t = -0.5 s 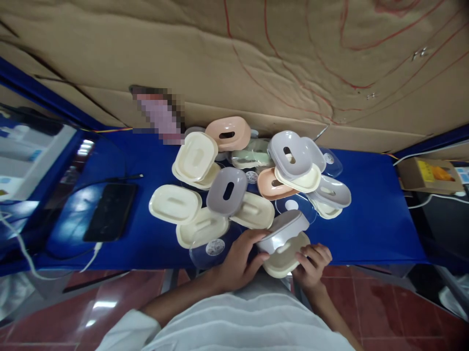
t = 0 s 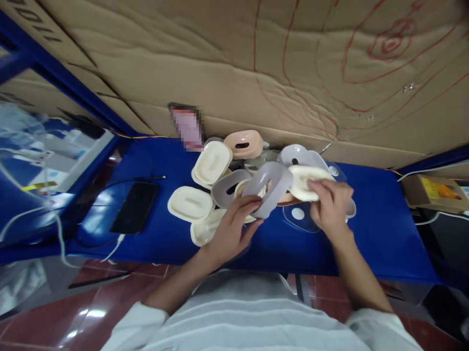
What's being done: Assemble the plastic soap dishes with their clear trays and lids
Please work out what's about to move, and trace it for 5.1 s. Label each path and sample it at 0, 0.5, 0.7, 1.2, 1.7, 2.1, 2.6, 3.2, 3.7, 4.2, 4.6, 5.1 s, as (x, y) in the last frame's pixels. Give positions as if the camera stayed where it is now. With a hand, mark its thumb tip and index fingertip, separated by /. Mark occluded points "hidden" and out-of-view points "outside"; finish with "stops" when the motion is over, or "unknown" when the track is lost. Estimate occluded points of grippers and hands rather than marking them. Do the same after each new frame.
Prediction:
gray slotted soap dish: (265, 188) (241, 178) (245, 181) (257, 135) (236, 140) stops
cream oval tray: (308, 182) (288, 149) stops
cream oval tray: (245, 198) (259, 220) (264, 222) (293, 161) (275, 140) stops
clear lid with sticker: (221, 251) (221, 251) (221, 251) (221, 251) (221, 251) (211, 256) (290, 178) (271, 136) stops
cream oval tray: (207, 229) (207, 229) (207, 229) (207, 229) (207, 229) (207, 229) (211, 230) (233, 237) (239, 241) (245, 252) (248, 248) (243, 247)
gray slotted soap dish: (229, 188) (229, 188) (229, 188) (229, 188) (229, 188) (229, 188) (229, 188) (229, 188) (240, 201) (233, 212) stops
cream oval tray: (305, 192) (305, 192) (305, 192) (305, 192) (305, 192) (305, 192) (305, 192) (305, 192) (305, 192) (305, 192) (303, 194) (275, 250)
left hand: (260, 225)/(264, 208) (242, 199)/(244, 184) (242, 205)/(245, 193) (241, 149)/(248, 140) (189, 206)/(189, 184) (182, 227)/(190, 207) (217, 242)/(223, 236) (235, 251)/(243, 248) (237, 224)/(237, 210) (227, 235)/(232, 223) (242, 256)/(245, 244) (239, 255)/(244, 246)
right hand: (315, 205)/(308, 188) (274, 221)/(266, 208) (270, 243)/(262, 236) (306, 193)/(301, 186) (259, 203)/(251, 191) (223, 280)/(208, 259) (279, 208)/(283, 187) (260, 243)/(249, 232) (260, 244)/(257, 228) (272, 246)/(263, 238) (304, 212)/(304, 201) (289, 268)/(281, 264)

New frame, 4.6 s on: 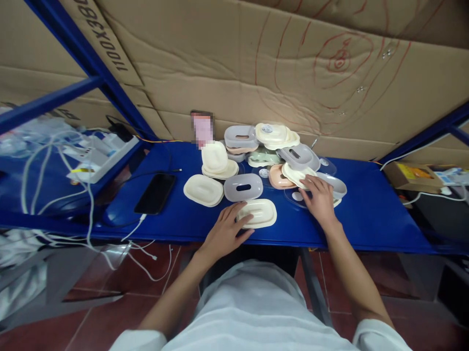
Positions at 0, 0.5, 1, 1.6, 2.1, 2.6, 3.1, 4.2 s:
cream oval tray: (256, 214) (252, 214) (253, 215) (239, 221) (235, 222) (236, 221) (233, 223) (236, 234)
gray slotted soap dish: (243, 187) (243, 187) (243, 187) (243, 187) (243, 187) (243, 187) (240, 191) (236, 220)
cream oval tray: (299, 175) (280, 223) (283, 233) (281, 222) (338, 207) (351, 208) stops
peach slotted soap dish: (281, 176) (281, 176) (281, 176) (281, 176) (281, 176) (267, 186) (251, 198) (251, 198)
left hand: (251, 229)/(253, 218) (249, 229)/(252, 221) (245, 226)/(250, 221) (228, 239)/(234, 231) (223, 237)/(228, 232) (229, 233)/(232, 231) (227, 235)/(231, 229) (229, 238)/(236, 228)
right hand: (302, 188)/(301, 181) (294, 238)/(287, 233) (296, 247)/(291, 243) (289, 242)/(282, 238) (338, 221)/(338, 214) unknown

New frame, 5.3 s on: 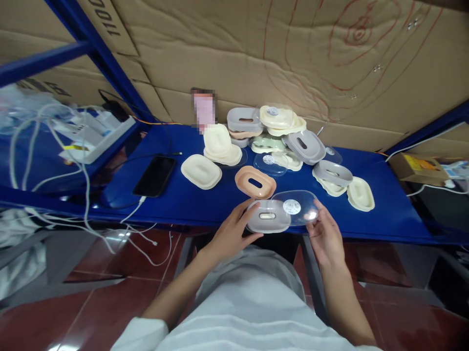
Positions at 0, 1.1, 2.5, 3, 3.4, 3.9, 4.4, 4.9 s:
gray slotted soap dish: (267, 216) (268, 221) (270, 225) (343, 208) (390, 197) stops
peach slotted soap dish: (255, 182) (255, 182) (255, 182) (255, 183) (251, 193) (253, 191) (241, 192) (241, 184)
clear lid with sticker: (293, 208) (269, 215) (270, 220) (345, 203) (392, 193) stops
gray slotted soap dish: (333, 174) (333, 174) (333, 174) (333, 174) (318, 181) (298, 192) (290, 192) (290, 192)
cream oval tray: (332, 187) (332, 187) (332, 187) (332, 187) (332, 187) (332, 187) (328, 188) (270, 220)
left hand: (260, 234)/(261, 203) (261, 237)/(261, 209) (261, 238)/(262, 205) (243, 203)/(252, 189) (243, 206)/(246, 204) (248, 197)/(249, 197) (237, 207)/(238, 204) (255, 233)/(261, 227)
right hand: (321, 209)/(315, 202) (279, 238)/(274, 219) (278, 238)/(273, 216) unknown

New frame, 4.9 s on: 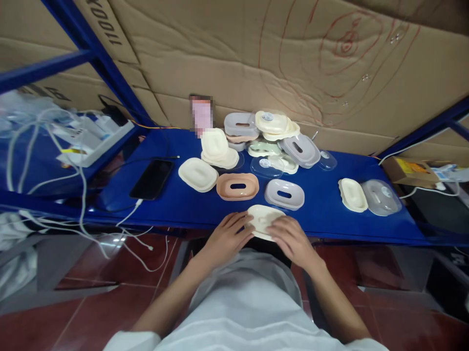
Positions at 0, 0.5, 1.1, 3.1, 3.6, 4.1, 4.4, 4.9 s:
peach slotted soap dish: (237, 186) (237, 186) (237, 186) (237, 186) (237, 186) (237, 186) (224, 191) (219, 191)
gray slotted soap dish: (284, 194) (266, 211) (258, 214) (266, 212) (343, 155) (347, 161) stops
cream oval tray: (265, 221) (261, 226) (255, 228) hidden hidden hidden hidden hidden
clear lid with sticker: (266, 167) (266, 167) (266, 167) (265, 207) (343, 152) (349, 158) stops
gray slotted soap dish: (300, 149) (300, 149) (300, 149) (300, 149) (300, 149) (300, 149) (306, 203) (274, 183)
left hand: (251, 235)/(257, 229) (248, 229)/(253, 214) (245, 229)/(250, 221) (247, 230)/(247, 205) (243, 224)/(249, 212) (243, 223)/(249, 217) (232, 213)/(235, 201) (237, 217)/(246, 208)
right hand: (278, 236)/(269, 227) (279, 229)/(272, 217) (270, 232)/(261, 222) (280, 226)/(277, 211) (337, 158)/(352, 152) (319, 192)/(321, 181) (306, 220)/(302, 209) (277, 200)/(275, 188)

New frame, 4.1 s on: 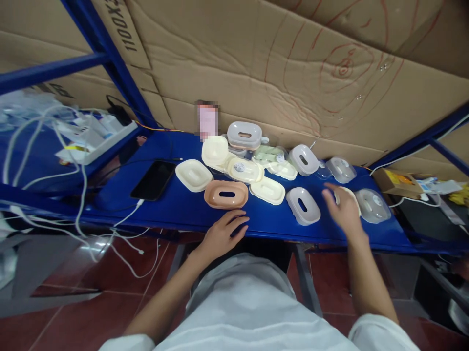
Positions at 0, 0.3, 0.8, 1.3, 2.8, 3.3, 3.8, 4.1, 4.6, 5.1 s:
cream oval tray: (267, 190) (267, 190) (267, 190) (271, 208) hidden hidden hidden hidden (281, 214) (277, 230)
clear lid with sticker: (242, 169) (242, 169) (242, 169) (242, 169) (264, 215) (264, 214) (266, 214) (268, 216) (328, 190) (278, 214)
cream oval tray: (349, 200) (349, 200) (349, 200) (349, 200) (349, 200) (349, 200) (340, 200) (302, 195) stops
gray slotted soap dish: (303, 206) (304, 208) (275, 189) (292, 201) (264, 220) (264, 219) (265, 219) (269, 220) (325, 193) (277, 219)
left hand: (244, 226)/(249, 220) (233, 216)/(236, 205) (239, 220)/(248, 212) (264, 220)/(274, 214) (255, 231)/(256, 208) (251, 229)/(254, 211) (252, 229)/(255, 213) (254, 231)/(256, 213) (260, 233)/(269, 218) (255, 229)/(260, 221)
right hand: (315, 199)/(317, 188) (303, 225)/(300, 215) (276, 205)/(275, 193) (295, 219)/(292, 208) (275, 237)/(269, 219) (270, 239)/(266, 217) (329, 205)/(337, 196) (284, 238)/(295, 208) (322, 211)/(342, 197) (285, 235)/(287, 213)

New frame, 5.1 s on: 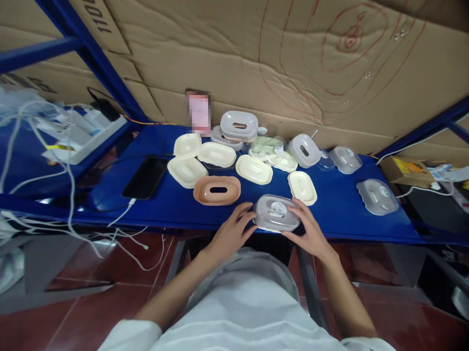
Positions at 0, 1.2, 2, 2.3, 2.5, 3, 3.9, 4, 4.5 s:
clear lid with sticker: (277, 210) (350, 183) stops
cream oval tray: (302, 187) (302, 187) (293, 192) (291, 192) (276, 202) (262, 213) hidden hidden hidden
peach slotted soap dish: (217, 190) (226, 199) (237, 199) (236, 203) (231, 205) (261, 200) (246, 204) (245, 205) (249, 210)
gray slotted soap dish: (276, 214) (348, 186) stops
clear lid with sticker: (279, 154) (279, 154) (279, 154) (279, 154) (279, 154) (279, 154) (279, 147) (280, 149) (253, 200)
left hand: (254, 225)/(259, 216) (219, 215)/(225, 208) (230, 178)/(234, 183) (232, 223)/(235, 208) (220, 222)/(226, 212) (249, 215)/(258, 206) (236, 218)/(239, 211) (236, 218)/(238, 211) (237, 220)/(236, 193)
right hand: (285, 231)/(288, 207) (327, 199)/(344, 184) (292, 209)/(289, 201) (292, 210)/(290, 203) (283, 219)/(279, 212) (270, 219)/(268, 201) (260, 155)/(275, 140) (263, 154)/(273, 142) (269, 224)/(265, 208)

